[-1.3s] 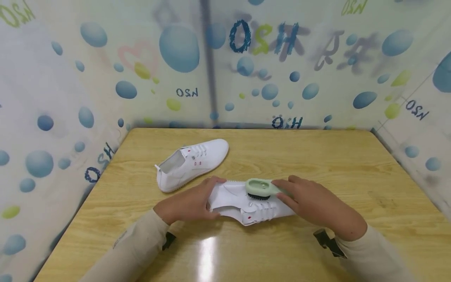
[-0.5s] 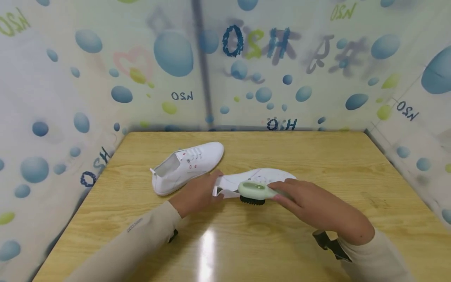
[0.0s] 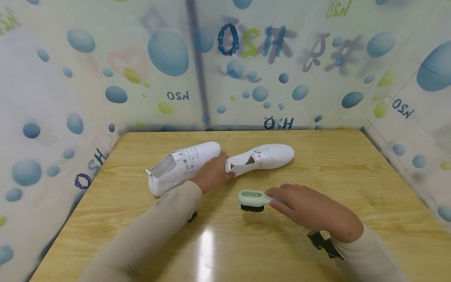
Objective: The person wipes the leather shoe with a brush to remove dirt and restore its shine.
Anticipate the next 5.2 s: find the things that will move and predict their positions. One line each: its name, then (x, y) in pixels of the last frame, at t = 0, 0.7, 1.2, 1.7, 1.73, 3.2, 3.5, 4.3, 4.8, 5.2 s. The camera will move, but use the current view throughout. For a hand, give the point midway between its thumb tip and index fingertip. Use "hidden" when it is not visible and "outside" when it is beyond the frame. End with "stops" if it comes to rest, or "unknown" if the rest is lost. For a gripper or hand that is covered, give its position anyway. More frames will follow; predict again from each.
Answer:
white lace-up leather shoe: (261, 158) (274, 148) stops
white lace-up leather shoe: (184, 166) (184, 166) (184, 166) (182, 168) (182, 168) (234, 200) stops
pale green shoe brush: (256, 200) (257, 199) (257, 198) (256, 198) (257, 198) (238, 206) (236, 203) (223, 200) (219, 204) (227, 205)
left hand: (227, 168) (240, 148) (192, 162) (159, 183) (159, 183) (205, 202) (205, 209) stops
right hand: (262, 199) (263, 199) (263, 198) (262, 199) (262, 198) (247, 206) (246, 205) (229, 202) (227, 206) (234, 206)

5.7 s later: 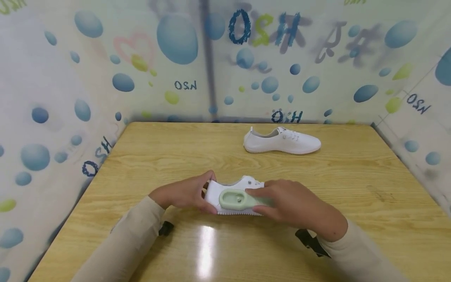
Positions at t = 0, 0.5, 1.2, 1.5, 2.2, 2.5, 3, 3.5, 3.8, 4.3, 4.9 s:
pale green shoe brush: (239, 200) (229, 201) (227, 201) (238, 202) (232, 199) (234, 197) (239, 197) (228, 197) (243, 198) (234, 197) (232, 197)
right hand: (245, 203) (237, 203) (234, 204) (243, 205) (239, 202) (240, 200) (245, 199) (236, 200) (249, 202) (241, 200) (239, 200)

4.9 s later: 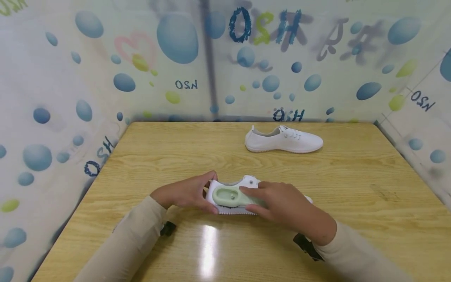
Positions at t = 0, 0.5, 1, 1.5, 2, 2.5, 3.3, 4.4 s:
pale green shoe brush: (233, 197) (249, 198) (251, 199) (244, 198) (245, 199) (256, 197) (251, 198) (257, 198)
right hand: (241, 199) (255, 202) (259, 203) (254, 202) (255, 203) (261, 198) (257, 200) (262, 203)

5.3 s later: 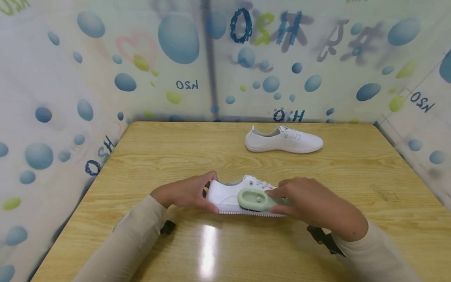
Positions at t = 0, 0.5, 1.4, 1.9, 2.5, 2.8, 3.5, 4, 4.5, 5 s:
pale green shoe brush: (257, 201) (256, 197) (262, 198) (261, 196) (289, 198) (269, 202) (293, 203) (286, 202) (287, 188) (286, 182)
left hand: (214, 200) (214, 199) (213, 199) (214, 199) (213, 199) (214, 199) (214, 200) (214, 201) (206, 194) (209, 184)
right hand: (264, 204) (263, 201) (268, 203) (269, 200) (295, 204) (277, 205) (297, 208) (292, 208) (291, 195) (285, 184)

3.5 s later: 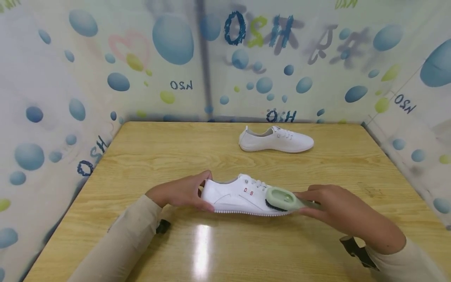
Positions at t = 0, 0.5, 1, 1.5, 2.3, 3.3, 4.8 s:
white lace-up leather shoe: (245, 197) (245, 197) (239, 189) stops
pale green shoe brush: (285, 201) (279, 199) (280, 186) (279, 180) (283, 188) (273, 184) (279, 169)
left hand: (209, 199) (209, 200) (201, 193) (204, 183) (203, 192) stops
right hand: (290, 205) (284, 205) (284, 193) (278, 182) (281, 190) (273, 186) (282, 173)

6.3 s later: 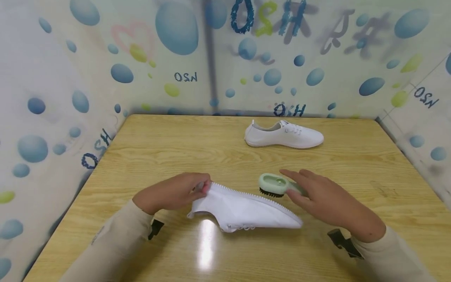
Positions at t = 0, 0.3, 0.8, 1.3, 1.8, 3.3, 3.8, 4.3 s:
white lace-up leather shoe: (243, 210) (247, 205) (248, 194) (246, 204) stops
pale green shoe brush: (277, 185) (280, 177) (280, 172) (277, 182) (266, 189) (242, 187) (269, 187) (251, 187)
left hand: (202, 195) (204, 192) (208, 185) (213, 188) (212, 187) (214, 183) stops
right hand: (278, 181) (287, 179) (289, 176) (285, 184) (273, 192) (250, 192) (275, 190) (259, 191)

